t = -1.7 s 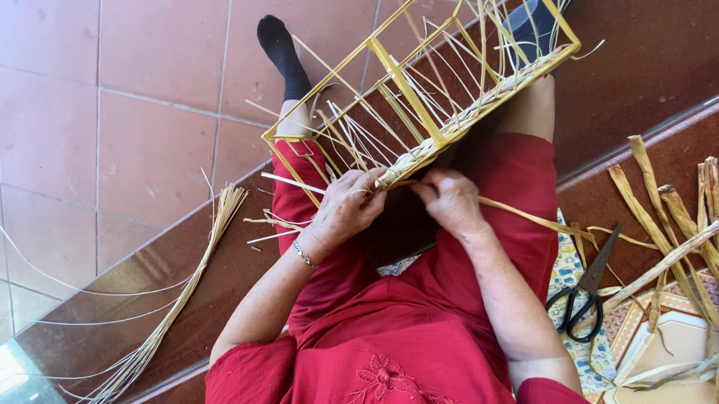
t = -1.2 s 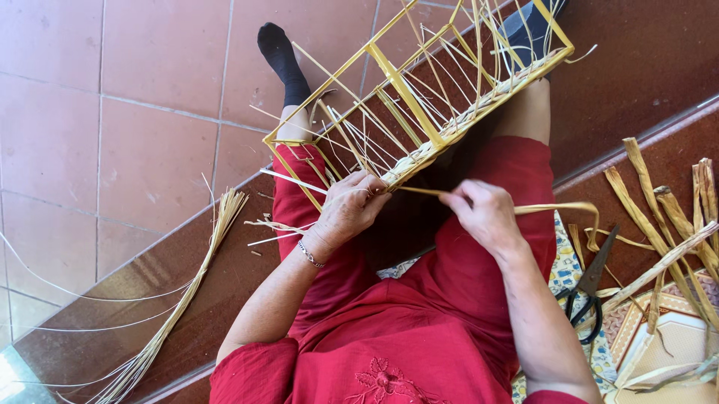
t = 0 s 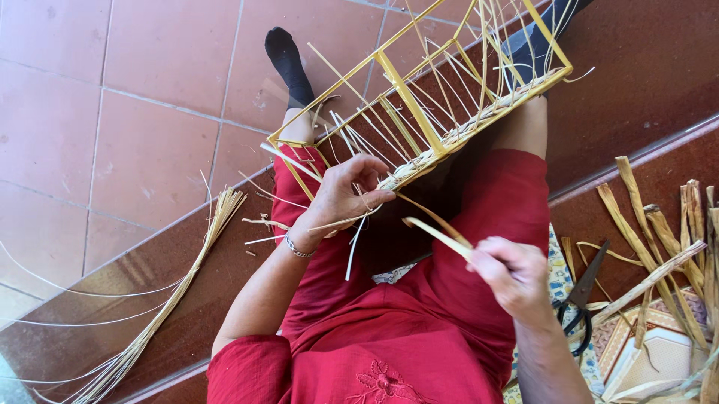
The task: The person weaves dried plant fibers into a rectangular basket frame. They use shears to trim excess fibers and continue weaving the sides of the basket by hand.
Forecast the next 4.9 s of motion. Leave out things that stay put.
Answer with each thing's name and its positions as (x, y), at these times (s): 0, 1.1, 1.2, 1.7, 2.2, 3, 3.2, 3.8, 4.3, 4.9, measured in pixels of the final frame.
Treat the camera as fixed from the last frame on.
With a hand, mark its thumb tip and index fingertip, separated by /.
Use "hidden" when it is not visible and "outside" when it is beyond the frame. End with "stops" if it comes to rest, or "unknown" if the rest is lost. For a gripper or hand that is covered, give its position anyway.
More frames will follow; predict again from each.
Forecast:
flat dried fiber weaving strand: (455, 237) (399, 227) (408, 218) (400, 216) (397, 211) (507, 241) (501, 235) (500, 214) (562, 226) (438, 239)
left hand: (390, 197)/(383, 170) (394, 185)/(387, 178) (394, 186)/(390, 178) (391, 185)/(390, 177) (392, 182)/(393, 178) (365, 206)/(380, 160) (385, 212)/(385, 171) (391, 189)/(388, 180) (377, 166)/(391, 150) (384, 185)/(384, 142)
right hand: (484, 257)/(478, 263) (404, 196)/(410, 194) (402, 190)/(409, 189) (397, 187)/(406, 189) (400, 191)/(406, 194) (615, 307)/(623, 311) (623, 287)/(634, 264) (522, 219)/(519, 214) (670, 288)/(692, 270) (402, 201)/(414, 220)

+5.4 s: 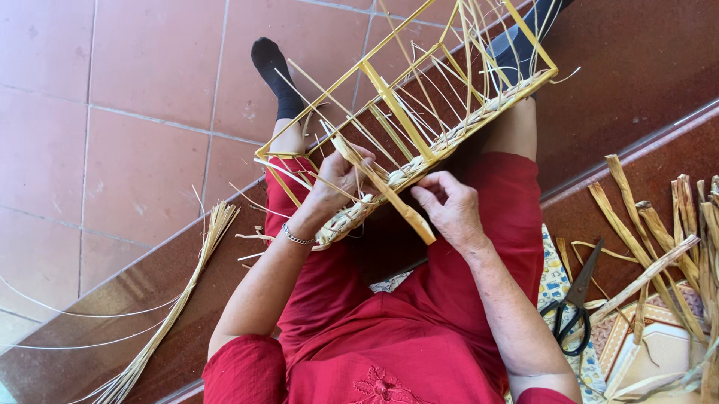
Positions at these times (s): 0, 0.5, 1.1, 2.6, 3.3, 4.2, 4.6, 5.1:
flat dried fiber weaving strand: (404, 210) (389, 229) (384, 222) (501, 208) (476, 229) (413, 222) (437, 226) (392, 230)
left hand: (370, 163)/(371, 159) (393, 184)/(384, 172) (399, 183)/(394, 175) (389, 198)/(392, 185) (386, 182)/(392, 178) (389, 204)/(394, 175) (387, 180)/(390, 165) (394, 182)/(392, 174)
right hand: (414, 190)/(420, 185) (400, 192)/(414, 193) (398, 194)/(410, 184) (409, 187)/(426, 186) (499, 242)/(502, 238) (420, 238)/(427, 258) (419, 196)/(419, 190) (406, 190)/(409, 187)

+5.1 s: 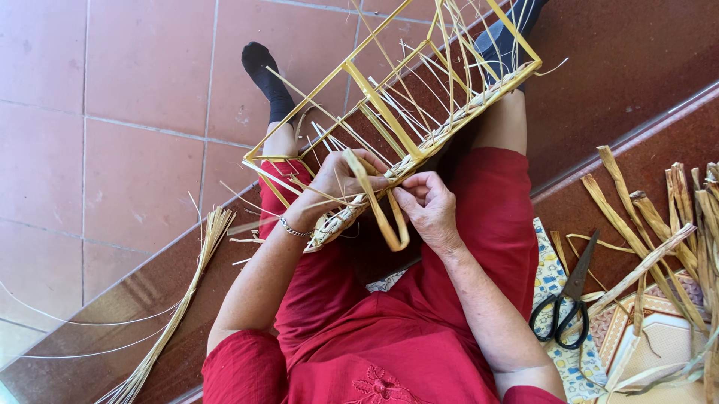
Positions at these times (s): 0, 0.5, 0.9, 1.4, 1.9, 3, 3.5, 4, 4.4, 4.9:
flat dried fiber weaving strand: (386, 230) (397, 215) (373, 228) (398, 213) (374, 225) (453, 200) (463, 202) (467, 249) (444, 251) (439, 251)
left hand: (386, 182)/(385, 174) (390, 179)/(386, 169) (387, 178)/(388, 170) (388, 177)/(383, 171) (385, 181)/(379, 173) (382, 189)/(386, 178) (384, 181)/(384, 175) (418, 308)/(420, 297) (459, 293)/(464, 290) (455, 293)/(454, 291)
right hand: (399, 190)/(402, 186) (394, 184)/(403, 180) (393, 185)/(398, 185) (394, 186)/(400, 179) (391, 190)/(397, 187) (454, 200)/(458, 183) (482, 205)/(485, 202) (511, 289)/(504, 276) (481, 295)/(479, 288) (479, 292)/(482, 291)

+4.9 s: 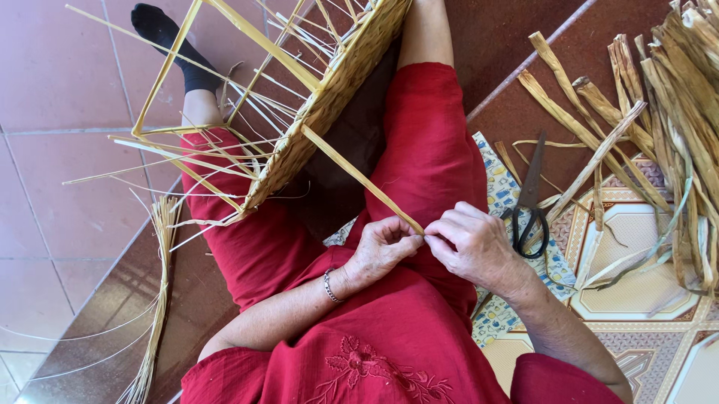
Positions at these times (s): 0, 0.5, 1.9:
flat dried fiber weaving strand: (388, 201) (392, 206) (371, 174)
left hand: (417, 239)/(418, 236) (413, 248)/(415, 245) (365, 256)/(365, 263)
right hand: (431, 235)/(432, 233) (430, 237)/(432, 238) (473, 178)/(463, 180)

